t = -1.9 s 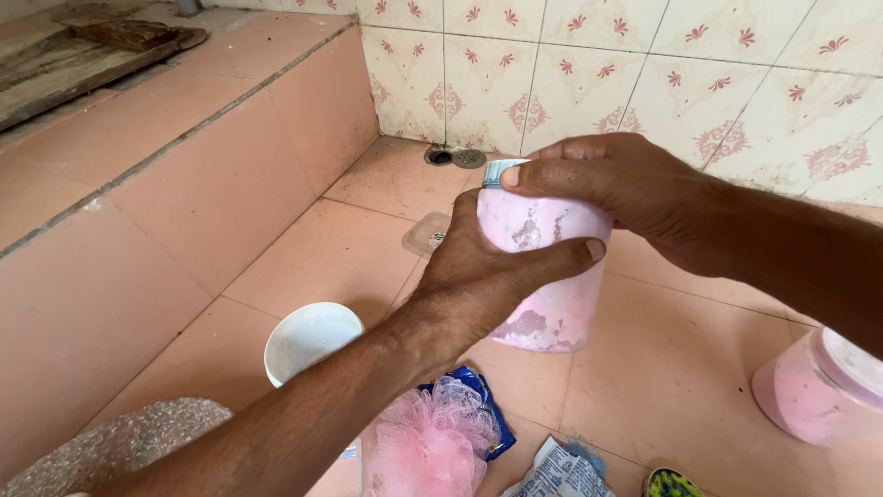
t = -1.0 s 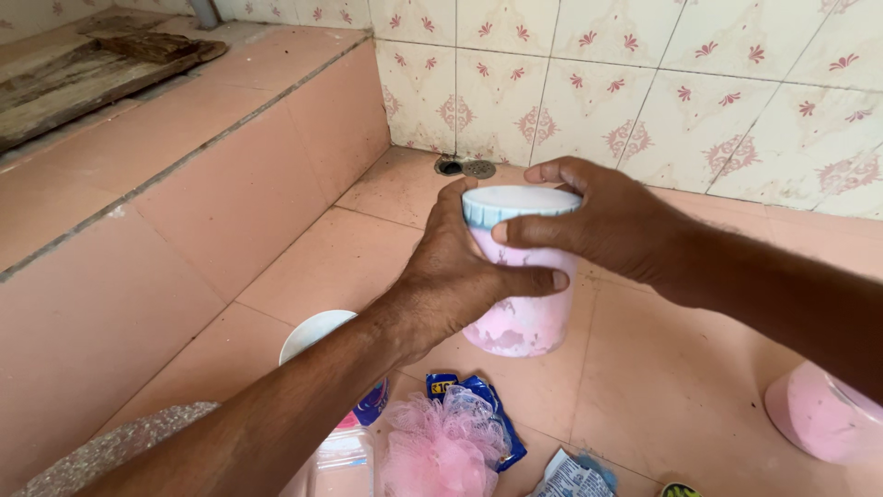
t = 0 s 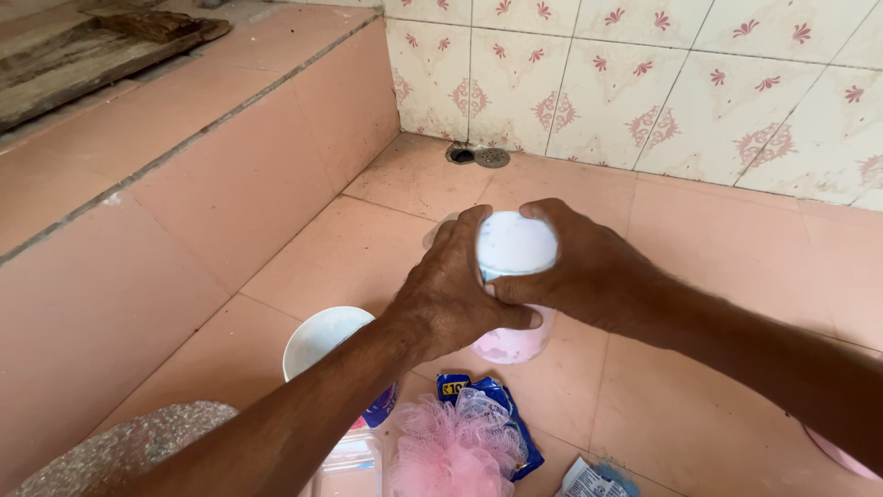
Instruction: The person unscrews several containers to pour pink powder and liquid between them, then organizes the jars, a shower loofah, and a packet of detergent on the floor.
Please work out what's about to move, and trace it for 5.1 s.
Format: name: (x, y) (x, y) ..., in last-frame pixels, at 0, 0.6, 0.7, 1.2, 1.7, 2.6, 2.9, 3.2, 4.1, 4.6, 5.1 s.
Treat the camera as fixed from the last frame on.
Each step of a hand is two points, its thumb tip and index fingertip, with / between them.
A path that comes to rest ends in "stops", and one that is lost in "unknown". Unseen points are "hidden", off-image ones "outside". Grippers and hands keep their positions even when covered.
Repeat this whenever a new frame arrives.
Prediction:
pink powder jar with white and blue lid: (515, 286) (492, 285) (489, 285) (481, 283) (479, 287) (476, 294) (479, 297) (479, 296) (476, 305) stops
left hand: (538, 329)/(487, 207) (498, 335)/(454, 222) (487, 330)/(452, 225) (469, 321)/(444, 231) (469, 319)/(439, 236) (465, 326)/(445, 248) (468, 332)/(444, 249) (472, 327)/(455, 252) (501, 302)/(484, 259) (501, 302)/(489, 257) (473, 304)/(472, 267)
right hand: (489, 289)/(519, 215) (477, 308)/(505, 235) (472, 304)/(501, 236) (465, 307)/(493, 239) (467, 305)/(491, 246) (463, 312)/(486, 249) (468, 315)/(482, 250) (469, 312)/(483, 253) (498, 298)/(501, 244) (495, 295)/(504, 245) (474, 296)/(486, 258)

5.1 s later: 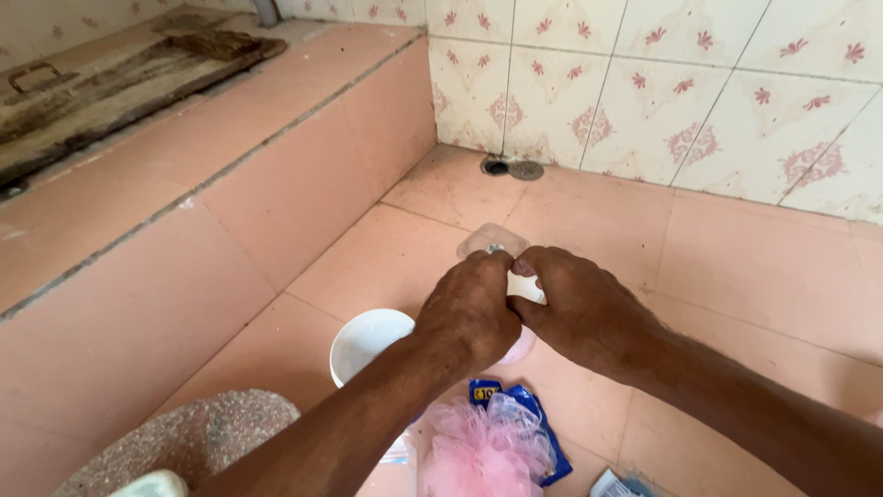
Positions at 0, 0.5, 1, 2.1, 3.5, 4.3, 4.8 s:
left hand: (507, 311)/(506, 276) (547, 356)/(553, 316) (647, 476)/(638, 405) outside/(589, 474) outside outside/(562, 440) outside/(458, 434)
right hand: (508, 303)/(519, 268) (556, 342)/(568, 298) (646, 453)/(655, 385) outside/(626, 492) outside outside/(587, 467) outside/(476, 456)

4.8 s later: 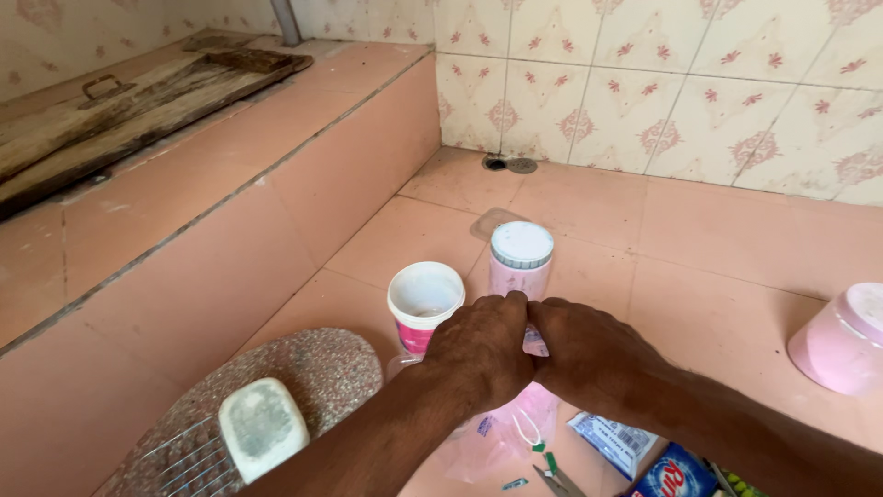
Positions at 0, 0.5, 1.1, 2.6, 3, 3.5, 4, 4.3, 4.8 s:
white and blue printed detergent packet: (614, 440) (614, 440) (614, 440) (614, 440) (640, 430) (638, 431) (635, 428) (637, 417) (628, 398)
left hand: (539, 369)/(511, 327) (542, 387)/(528, 348) (578, 400)/(576, 362) (618, 443)/(595, 411) (621, 440)/(604, 410) (620, 418)/(600, 391) (607, 410)/(608, 397) (605, 398)/(613, 384) (591, 392)/(600, 383)
right hand: (521, 363)/(527, 336) (527, 386)/(528, 355) (600, 376)/(596, 349) (671, 433)/(654, 429) (656, 425)/(652, 412) (655, 409)/(648, 400) (643, 402)/(637, 386) (647, 396)/(632, 372) (646, 387)/(623, 359)

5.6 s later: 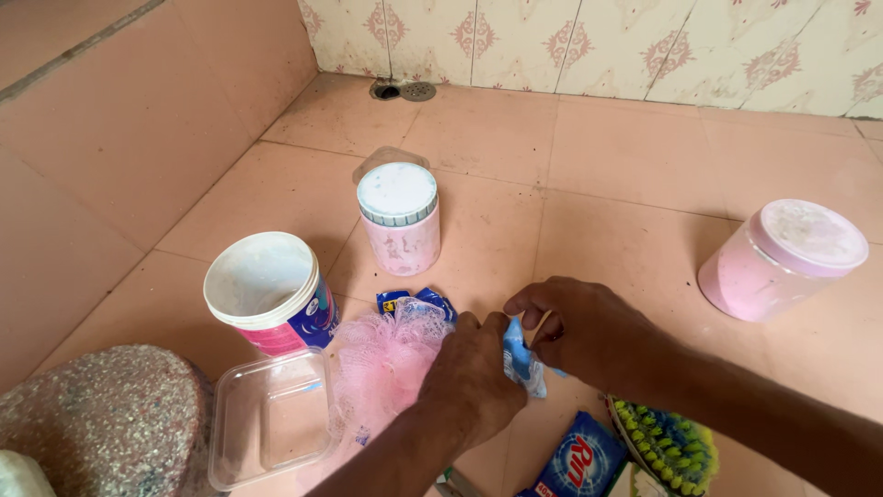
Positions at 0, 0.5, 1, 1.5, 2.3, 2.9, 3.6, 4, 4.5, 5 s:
white and blue printed detergent packet: (521, 359) (522, 362) (521, 369) (527, 366) (513, 322) (477, 285) (396, 280) (361, 283) (342, 285) (332, 308)
left hand: (521, 394)/(502, 325) (523, 394)/(504, 339) (509, 398)/(499, 352) (490, 386)/(503, 374) (489, 326)/(489, 329) (443, 292)/(449, 267) (344, 291)/(361, 266) (305, 289)/(318, 256) (280, 296)/(292, 263) (272, 320)/(286, 289)
right hand: (534, 346)/(513, 310) (539, 358)/(513, 328) (522, 384)/(516, 355) (536, 374)/(548, 374) (524, 322)/(531, 327) (495, 279)/(505, 297) (395, 269)/(410, 269) (351, 260)/(358, 259) (341, 277)/(343, 285) (325, 334)/(332, 316)

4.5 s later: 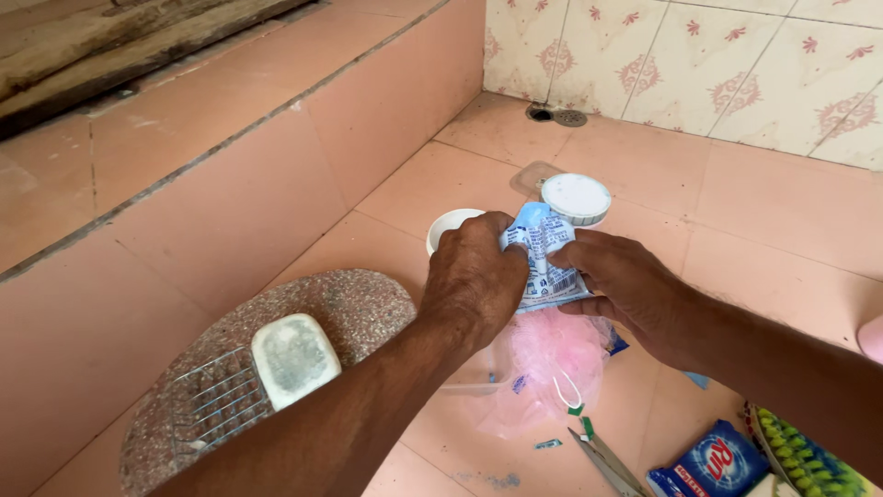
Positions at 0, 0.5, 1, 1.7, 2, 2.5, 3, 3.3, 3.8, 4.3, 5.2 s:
white and blue printed detergent packet: (545, 258) (531, 275) (518, 290) (513, 309) (516, 313) (521, 321) (520, 277) (516, 268) (523, 308) (527, 326) (529, 331)
left hand: (515, 252)/(512, 234) (501, 269)/(499, 252) (486, 289)/(489, 275) (484, 311)/(481, 286) (486, 317)/(483, 297) (489, 315)/(481, 289) (483, 233)/(474, 230) (460, 228)/(453, 230) (474, 259)/(480, 268) (476, 279)/(480, 277) (494, 288)/(495, 277)
right hand: (553, 250)/(539, 260) (531, 290)/(524, 282) (525, 314)/(519, 288) (514, 332)/(511, 301) (518, 334)/(515, 308) (516, 339)/(513, 313) (513, 308)/(510, 282) (514, 293)/(511, 261) (519, 325)/(524, 310) (528, 341)/(530, 313) (541, 354)/(541, 311)

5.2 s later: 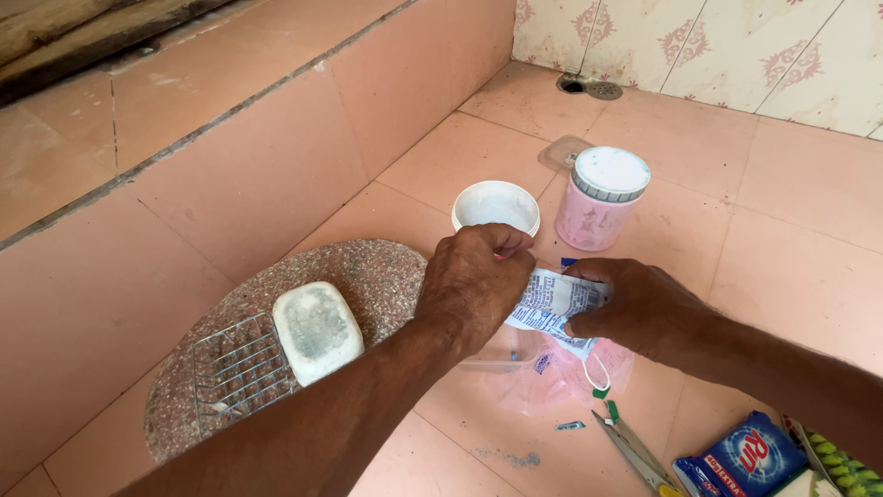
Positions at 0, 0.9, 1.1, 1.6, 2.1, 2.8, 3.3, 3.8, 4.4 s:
left hand: (524, 261)/(524, 250) (493, 288)/(499, 271) (488, 288)/(493, 268) (476, 300)/(486, 268) (488, 293)/(496, 270) (490, 292)/(500, 267) (497, 288)/(504, 266) stops
right hand: (569, 332)/(568, 288) (561, 331)/(563, 289) (562, 328)/(562, 279) (565, 321)/(563, 280) (562, 314)/(560, 290) (569, 313)/(563, 289) (565, 307)/(561, 279) stops

